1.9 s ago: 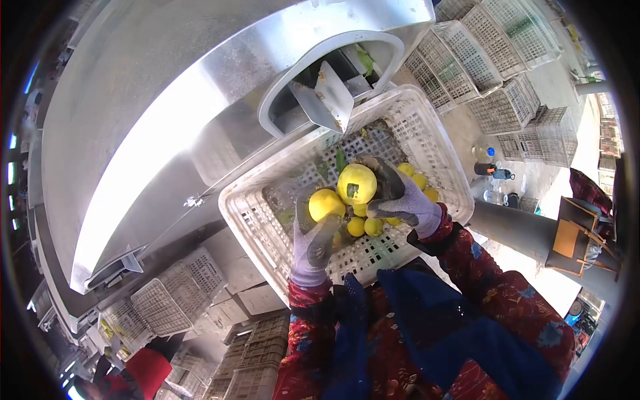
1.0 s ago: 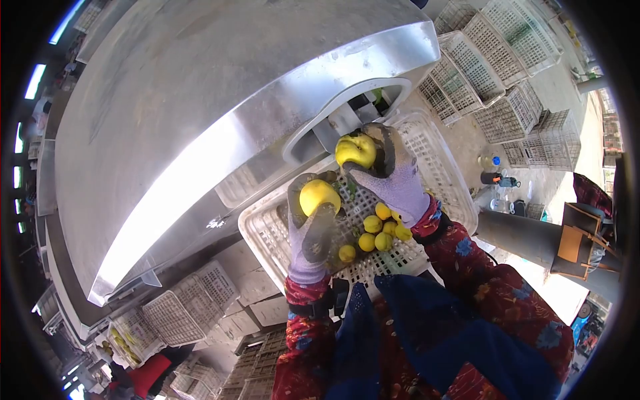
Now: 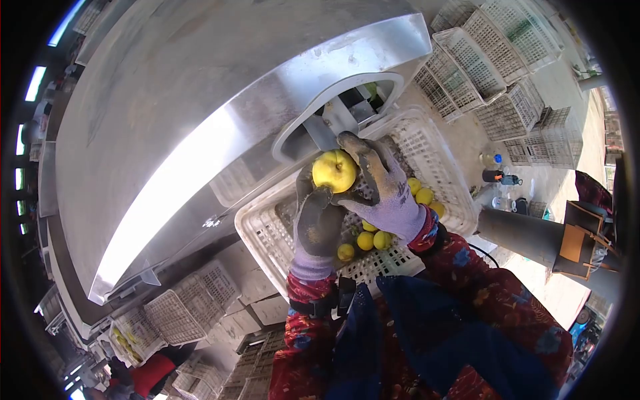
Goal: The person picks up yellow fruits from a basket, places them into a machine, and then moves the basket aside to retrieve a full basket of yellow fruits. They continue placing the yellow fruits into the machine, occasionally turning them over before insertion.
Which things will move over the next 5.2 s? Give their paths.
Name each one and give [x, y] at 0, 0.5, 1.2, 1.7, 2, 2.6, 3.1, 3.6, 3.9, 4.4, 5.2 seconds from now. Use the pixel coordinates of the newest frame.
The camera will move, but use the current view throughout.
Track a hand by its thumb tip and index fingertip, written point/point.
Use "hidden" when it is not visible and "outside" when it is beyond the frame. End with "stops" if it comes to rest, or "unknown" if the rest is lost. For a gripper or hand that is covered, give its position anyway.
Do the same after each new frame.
yellow fruit: [334, 171] [339, 146] hidden hidden hidden hidden hidden hidden hidden hidden hidden
yellow fruit: [390, 203] [390, 203] [390, 203] [393, 211] [375, 212] [361, 209] [328, 119] hidden hidden hidden hidden
yellow fruit: [345, 252] [345, 252] [345, 252] [342, 245] [340, 239] [326, 226] [308, 197] [329, 164] [331, 124] [326, 111] hidden
yellow fruit: [380, 207] [380, 207] [380, 207] [380, 207] [380, 207] [380, 207] [380, 207] [380, 207] [380, 207] [380, 207] [357, 208]
left hand: [321, 188]/[325, 159] [334, 173]/[320, 143] [337, 212]/[330, 201] [355, 251]/[351, 244] [338, 235]/[343, 214] [334, 218]/[335, 202] [290, 210]/[300, 175] [319, 175]/[335, 159] [313, 177]/[326, 170] [310, 212]/[315, 201] [364, 214]/[363, 200]
right hand: [335, 201]/[343, 141] [343, 167]/[351, 121] [332, 127]/[357, 87] [396, 220]/[395, 202] [389, 231]/[370, 195] [365, 234]/[366, 178] [324, 138]/[345, 101] [333, 189]/[341, 139] [331, 145]/[346, 105] [320, 127]/[335, 86] [402, 203]/[395, 194]

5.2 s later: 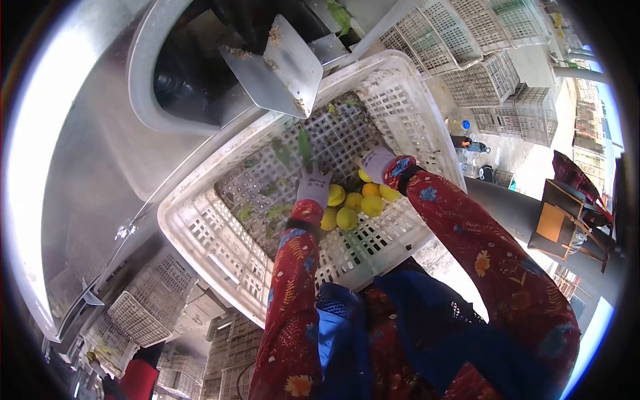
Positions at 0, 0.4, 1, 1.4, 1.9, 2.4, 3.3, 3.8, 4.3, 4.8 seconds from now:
yellow fruit: [366, 173] [342, 192] [343, 192] [313, 155] hidden hidden hidden hidden hidden hidden
yellow fruit: [302, 197] [297, 198] [296, 273] [275, 259] [206, 197] [271, 133] hidden hidden hidden hidden
yellow fruit: [335, 195] [335, 195] [335, 195] [335, 195] [335, 195] [335, 195] [335, 195] [329, 194] [356, 182] [274, 59]
yellow fruit: [328, 219] [328, 219] [328, 219] [328, 219] [328, 219] [328, 219] [328, 219] [319, 216] [293, 207] [237, 223]
left hand: [323, 187]/[322, 170] [305, 201]/[296, 172] [313, 249]/[290, 194] [305, 237]/[274, 154] [219, 215]/[227, 140] [246, 144]/[261, 114] [316, 194]/[299, 183] [336, 228]/[322, 204] [301, 234]/[273, 171] [231, 253]/[214, 187]
right hand: [370, 173]/[360, 161] [354, 212]/[334, 162] [335, 226]/[361, 145] [322, 206]/[341, 118] [263, 53]/[289, 9] [296, 184]/[301, 73] [334, 115]/[347, 79] [338, 202]/[321, 179] [353, 219]/[370, 139] [279, 99]/[303, 25]

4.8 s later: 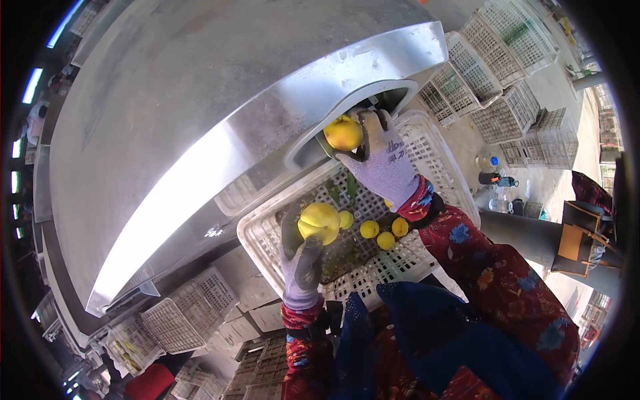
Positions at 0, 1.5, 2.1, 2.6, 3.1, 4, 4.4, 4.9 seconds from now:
yellow fruit: hidden [390, 195] [371, 222] [356, 145] hidden hidden hidden hidden
yellow fruit: [345, 219] [336, 208] [337, 235] [327, 226] [353, 193] [345, 128] hidden hidden
yellow fruit: [369, 229] [369, 229] [369, 229] [369, 229] [369, 229] [369, 229] [365, 211] [360, 221]
left hand: [314, 241]/[301, 204] [347, 219]/[339, 202] [328, 247]/[341, 217] [340, 246]/[302, 202] [365, 215]/[326, 175] [345, 207]/[337, 193] [374, 220]/[361, 201] [365, 223]/[358, 221]
right hand: [344, 154]/[357, 112] [385, 200]/[385, 183] [381, 237]/[372, 196] [354, 171]/[376, 127] [361, 218]/[372, 168] [337, 145]/[358, 105] [368, 148]/[386, 112] [385, 192]/[386, 172]

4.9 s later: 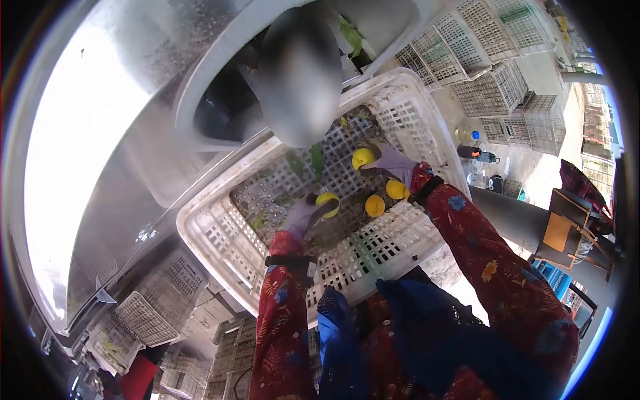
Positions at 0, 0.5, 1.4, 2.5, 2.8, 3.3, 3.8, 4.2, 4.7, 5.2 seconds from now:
yellow fruit: [364, 159] [344, 184] hidden hidden hidden hidden hidden hidden hidden hidden
yellow fruit: [327, 205] [285, 243] [323, 168] hidden hidden hidden hidden hidden hidden hidden
yellow fruit: hidden [316, 241] [292, 215] [292, 86] [290, 42] hidden hidden hidden hidden hidden
orange-yellow fruit: [375, 205] [375, 205] [375, 205] [375, 205] [375, 205] [372, 208] [341, 246] [336, 216] hidden hidden
yellow fruit: [343, 229] [343, 229] [343, 229] [343, 229] [343, 229] [329, 252] [316, 273] [307, 275] [250, 233] [301, 107]
left hand: [334, 204]/[326, 200] [258, 274]/[283, 202] [294, 206]/[277, 156] [248, 230]/[226, 186] [271, 219]/[256, 193] [324, 215]/[310, 193] [315, 244]/[319, 222] [299, 227]/[297, 188] [272, 254]/[223, 183] [289, 180]/[248, 143]
right hand: [359, 167]/[360, 143] [344, 226]/[363, 148] [328, 203]/[357, 115] [296, 122]/[315, 59] [269, 75]/[313, 8] [378, 218]/[368, 195] [354, 265]/[349, 204] [331, 246]/[357, 157] [297, 85]/[327, 34] [299, 141]/[330, 81]

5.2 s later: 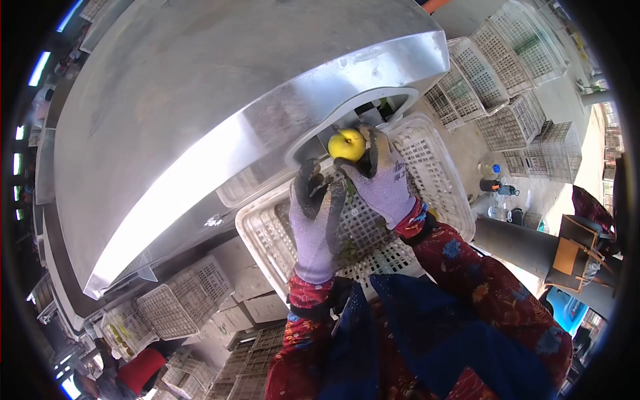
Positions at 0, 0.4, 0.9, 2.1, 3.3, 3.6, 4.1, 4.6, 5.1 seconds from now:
yellow fruit: [346, 146] [342, 113] hidden hidden hidden hidden hidden hidden hidden
yellow fruit: hidden hidden [412, 212] [430, 247] [358, 165] hidden hidden hidden hidden
orange-yellow fruit: hidden hidden hidden [385, 234] [327, 243] [317, 212] [352, 155] [337, 127] hidden
left hand: [337, 187]/[312, 164] [304, 219]/[290, 203] [401, 217]/[392, 201] [398, 229]/[401, 219] [322, 248]/[319, 217] [320, 236]/[298, 198] [323, 192]/[327, 168] [301, 218]/[296, 197] [271, 278]/[243, 272]
right hand: [343, 166]/[363, 130] [320, 125]/[349, 92] [421, 221]/[420, 215] [427, 236]/[419, 211] [349, 175]/[371, 143] [338, 130]/[358, 101] [345, 181]/[371, 137] [328, 139]/[350, 104] [416, 174]/[439, 144]

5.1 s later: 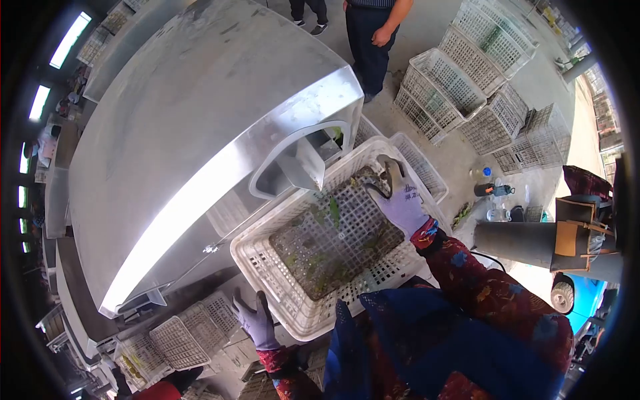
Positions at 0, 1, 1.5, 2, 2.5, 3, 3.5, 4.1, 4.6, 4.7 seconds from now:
white plastic basket: [338, 235] [519, 204] [458, 167] [441, 155] [414, 170] hidden hidden hidden hidden hidden
left hand: [260, 293]/[236, 290] [344, 308]/[340, 294] [374, 321]/[362, 319] [393, 326]/[383, 329] [406, 354]/[397, 353] [405, 394]/[407, 388] outside outside outside outside
right hand: [368, 190]/[385, 159] [560, 256]/[568, 242] [486, 175]/[487, 167] [462, 159]/[462, 148] [422, 206]/[423, 199] [370, 283]/[368, 273] outside/[312, 399] outside outside outside

